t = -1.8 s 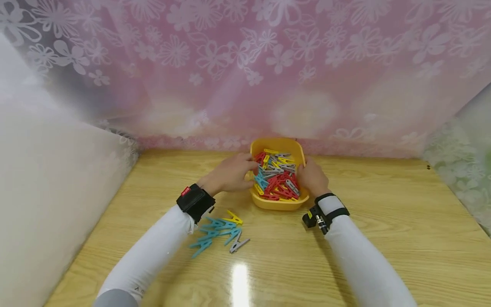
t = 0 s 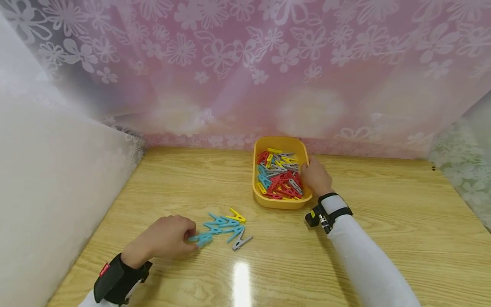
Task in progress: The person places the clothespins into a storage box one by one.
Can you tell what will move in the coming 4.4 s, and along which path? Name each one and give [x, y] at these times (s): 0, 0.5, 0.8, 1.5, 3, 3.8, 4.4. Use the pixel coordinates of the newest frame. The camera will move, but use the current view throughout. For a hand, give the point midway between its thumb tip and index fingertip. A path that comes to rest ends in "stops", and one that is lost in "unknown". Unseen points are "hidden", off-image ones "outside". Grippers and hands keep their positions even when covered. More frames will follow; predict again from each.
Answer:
blue clothespin: [202, 240] [256, 172] hidden hidden hidden hidden hidden
blue clothespin: [214, 229] [214, 229] [214, 229] [214, 229] [211, 232] [225, 187] hidden
left hand: [200, 242] [253, 178] [269, 159] [231, 195] [208, 235] [222, 192] [256, 168]

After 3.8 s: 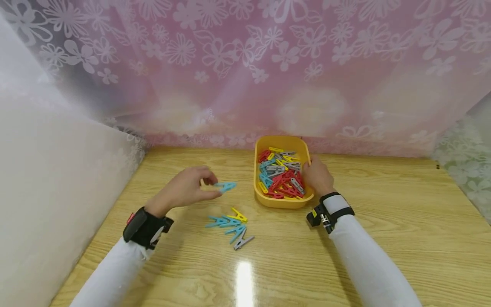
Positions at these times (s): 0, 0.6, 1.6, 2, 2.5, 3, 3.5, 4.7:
blue clothespin: [219, 222] [219, 222] [219, 222] [218, 221] [238, 180] [267, 175] hidden hidden
blue clothespin: [232, 223] [232, 223] [232, 223] [232, 223] [232, 223] [232, 223] [232, 223] [241, 189]
left hand: [223, 191] [257, 167] [214, 221] [213, 222] [235, 184] [258, 175] [234, 205] [238, 192]

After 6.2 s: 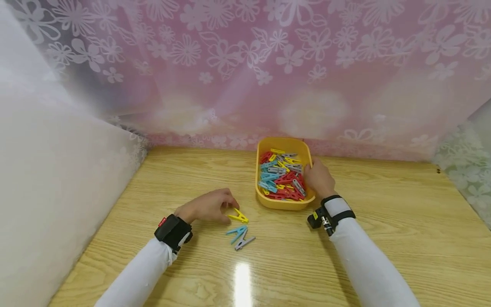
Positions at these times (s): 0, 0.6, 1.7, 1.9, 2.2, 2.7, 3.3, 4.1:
yellow clothespin: [239, 217] [240, 190] hidden hidden hidden hidden hidden hidden
blue clothespin: [238, 232] [238, 232] [238, 232] [238, 232] [238, 232] [238, 233] [239, 196] [293, 157]
left hand: [237, 216] [239, 191] [247, 165] [240, 190] [232, 227] [233, 237] [236, 201] [266, 145]

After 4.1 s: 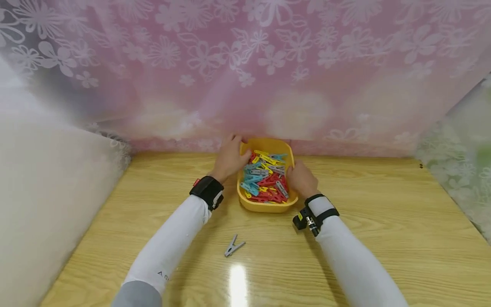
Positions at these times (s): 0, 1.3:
left hand: [252, 147] [239, 242]

